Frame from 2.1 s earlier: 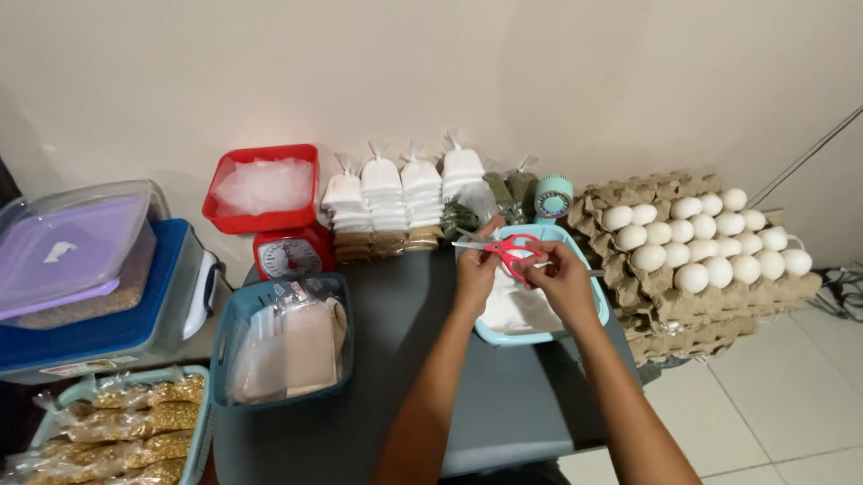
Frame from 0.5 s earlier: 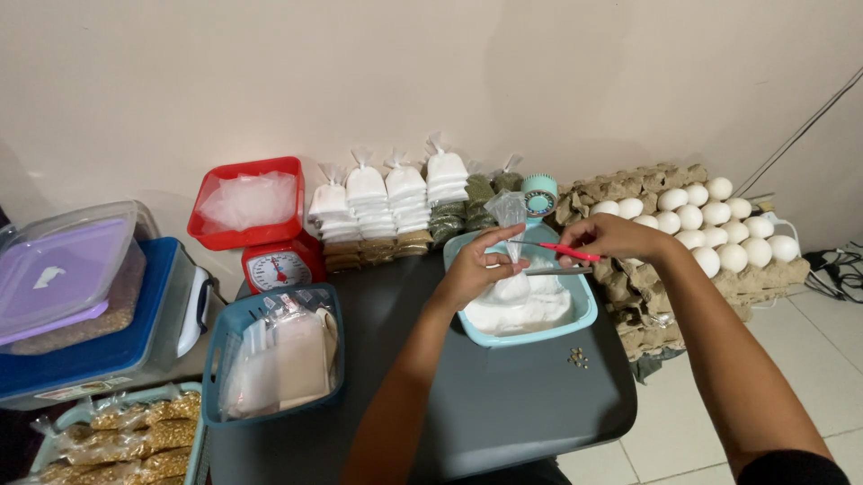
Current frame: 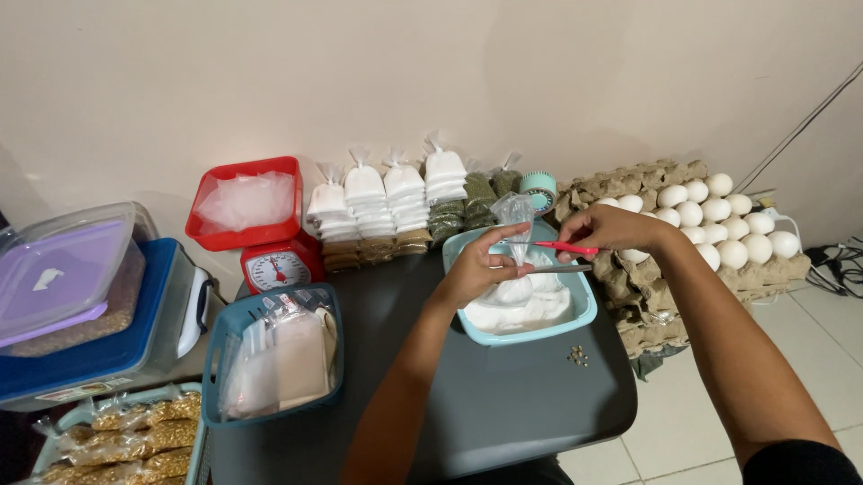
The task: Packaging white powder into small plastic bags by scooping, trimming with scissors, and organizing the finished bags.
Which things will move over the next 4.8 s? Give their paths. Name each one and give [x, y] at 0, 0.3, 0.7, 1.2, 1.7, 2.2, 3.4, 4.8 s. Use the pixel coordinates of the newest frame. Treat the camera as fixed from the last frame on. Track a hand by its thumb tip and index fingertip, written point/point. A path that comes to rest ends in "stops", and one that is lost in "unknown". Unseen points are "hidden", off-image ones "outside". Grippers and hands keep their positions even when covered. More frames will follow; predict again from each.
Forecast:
red-handled scissors: [556, 245] [555, 244] [558, 245] [560, 247] [581, 227] [540, 256] stops
knotted bag of white powder: [512, 287] [513, 287] [513, 288] [514, 288] [511, 281] [508, 278] [508, 267] [501, 268]
clear plastic bag-top scrap: [512, 210] [513, 209] [516, 210] [517, 210] [500, 206] [479, 212] [500, 235] [256, 180]
left hand: [525, 273]/[526, 222] [525, 273]/[528, 220] [527, 276]/[531, 223] [523, 275]/[526, 228] [519, 259]/[511, 212] [511, 241]/[492, 218] [516, 248]/[500, 254] [265, 193]/[272, 181]
right hand: [560, 262]/[555, 256] [561, 261]/[557, 254] [565, 263]/[562, 259] [565, 263]/[564, 261] [565, 264]/[565, 245] [509, 285]/[519, 260] [500, 271]/[512, 261] [504, 275]/[513, 254]

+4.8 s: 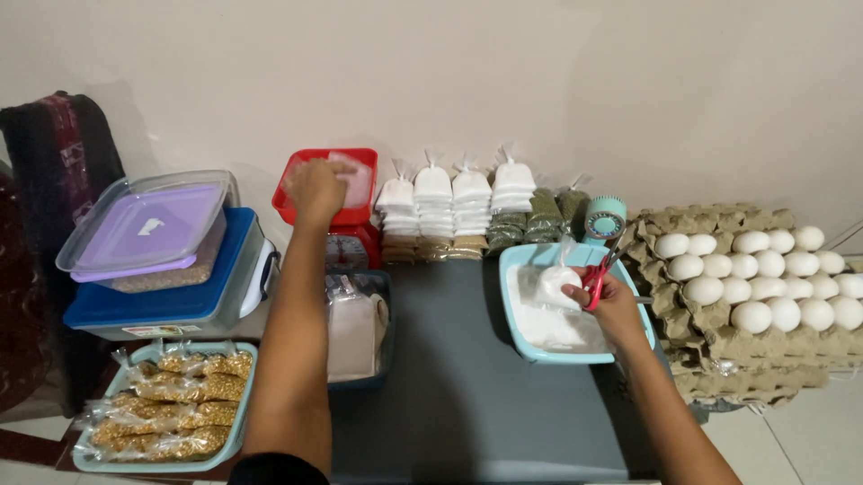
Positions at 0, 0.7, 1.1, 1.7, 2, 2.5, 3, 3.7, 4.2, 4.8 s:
red-handled scissors: [600, 273] [599, 268] [597, 270] [603, 271] [550, 259] [330, 310] [290, 368] [293, 348] stops
knotted bag of white powder: [557, 283] [555, 282] [555, 281] [557, 277] [550, 284] [562, 282] [565, 284] [551, 276] [575, 286] [578, 282]
left hand: [343, 180]/[350, 170] [388, 174]/[362, 184] [397, 166]/[374, 150] [554, 260]/[552, 259] [554, 262]/[558, 262] [562, 267]/[562, 265] [562, 270]/[560, 267] [562, 276]/[555, 259] [589, 313]/[580, 262] [589, 314]/[582, 262]
right hand: [559, 290]/[570, 272] [557, 288]/[569, 270] [554, 286]/[564, 269] [573, 280]/[584, 267] [541, 272]/[549, 248] [341, 319]/[345, 299] [284, 347]/[296, 339] [554, 262]/[544, 257] [589, 254]/[560, 259] [581, 258]/[566, 261]

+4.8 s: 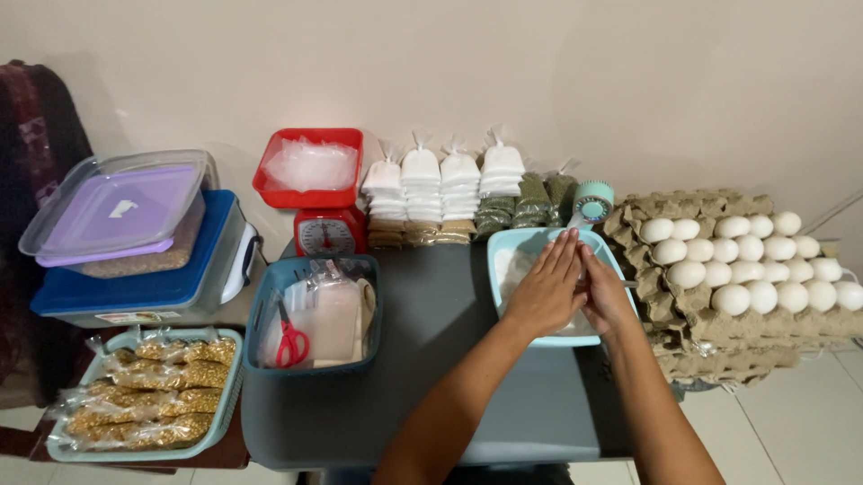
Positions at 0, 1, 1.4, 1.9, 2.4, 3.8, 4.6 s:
knotted bag of white powder: [577, 267] [541, 257] [457, 178] [457, 153] [464, 160] stops
left hand: [588, 299]/[581, 247] [545, 248]/[537, 244] [456, 173]/[447, 176] [453, 142]/[444, 134] [457, 149]/[454, 136] [451, 218]/[454, 205] [339, 325]/[337, 311]
right hand: [581, 243]/[566, 246] [559, 261]/[557, 247] [563, 260]/[557, 251] [556, 266]/[549, 257] [553, 267]/[547, 257] stops

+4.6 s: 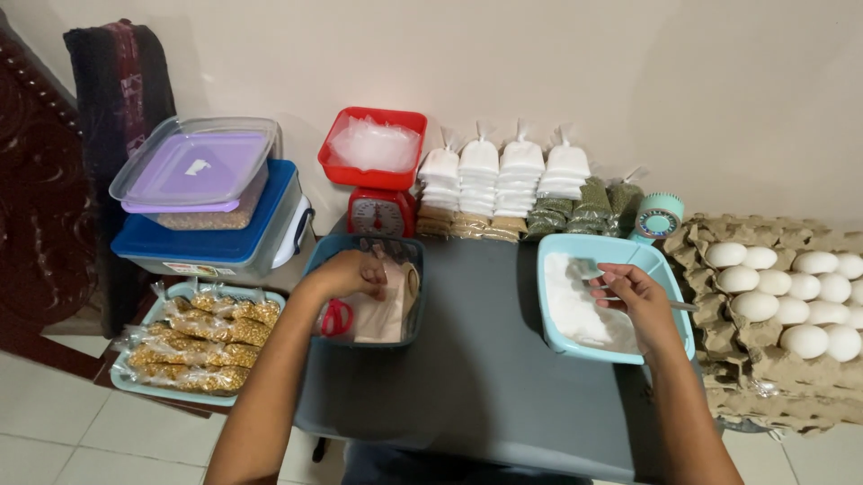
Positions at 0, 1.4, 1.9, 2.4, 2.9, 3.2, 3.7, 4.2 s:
empty clear plastic bag: [374, 279] [547, 263] [615, 248] [581, 234] [519, 218] [502, 243] [507, 237] [514, 242]
left hand: [386, 299]/[385, 286] [561, 229]/[553, 229] [616, 234]/[605, 208] [584, 239]/[575, 238] [515, 247]/[512, 220] [501, 230]/[504, 224] [489, 235]/[490, 231] [504, 248]/[500, 240]
right hand: [607, 276]/[601, 267] [572, 298]/[593, 270] [628, 253]/[626, 249] [602, 246]/[589, 240] [530, 232]/[536, 236] [520, 234]/[521, 230] [512, 242]/[522, 240] [527, 235]/[524, 226]

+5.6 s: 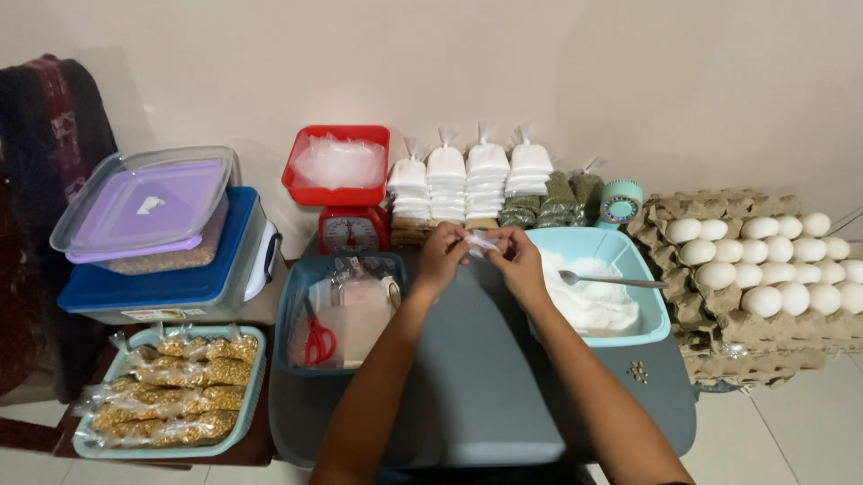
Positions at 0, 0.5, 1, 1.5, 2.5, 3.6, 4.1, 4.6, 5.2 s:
left hand: [469, 241]/[466, 236] [468, 246]/[466, 238] [485, 261]/[480, 254] [469, 240]/[466, 234] [478, 250]/[479, 242] [466, 247]/[462, 240] [471, 245]/[474, 242] [462, 240]/[458, 234] [481, 260]/[480, 239]
right hand: [485, 252]/[489, 235] [486, 248]/[485, 229] [502, 245]/[498, 232] [480, 253]/[484, 241] [502, 246]/[498, 230] [484, 242]/[485, 230] [493, 237]/[491, 233] [485, 248]/[496, 232] [495, 250]/[503, 237]

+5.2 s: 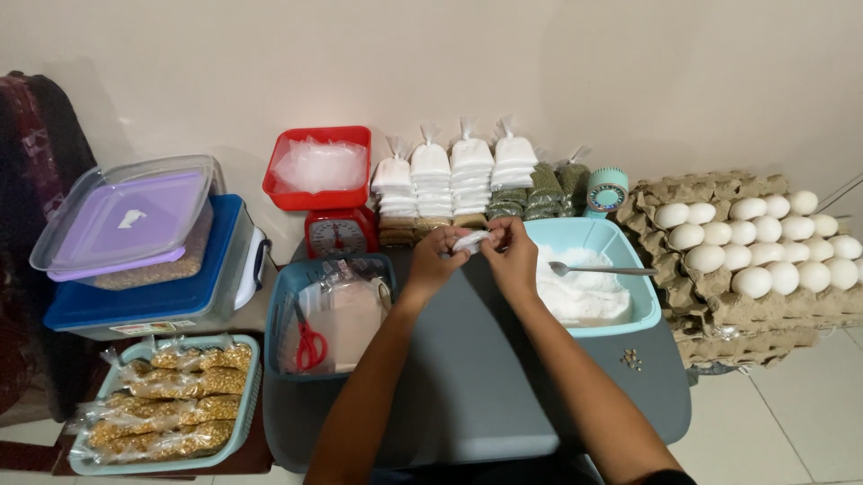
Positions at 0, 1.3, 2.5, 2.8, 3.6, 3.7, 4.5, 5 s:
empty clear plastic bag: [471, 241] [473, 238] [515, 224] [533, 225] stops
metal spoon: [601, 269] [601, 269] [592, 271] [580, 273] [594, 268] [599, 258] [620, 288] [596, 268]
left hand: [470, 252]/[468, 232] [465, 251]/[474, 237] [508, 232]/[511, 218] [523, 233]/[528, 219] [525, 232]/[529, 218] [525, 232]/[529, 219] stops
right hand: [484, 242]/[491, 228] [483, 241]/[490, 224] [609, 274]/[614, 267] [605, 278]/[602, 270] [609, 268]/[599, 266] [615, 255]/[610, 252] [628, 290]/[619, 286] [605, 277]/[601, 265]

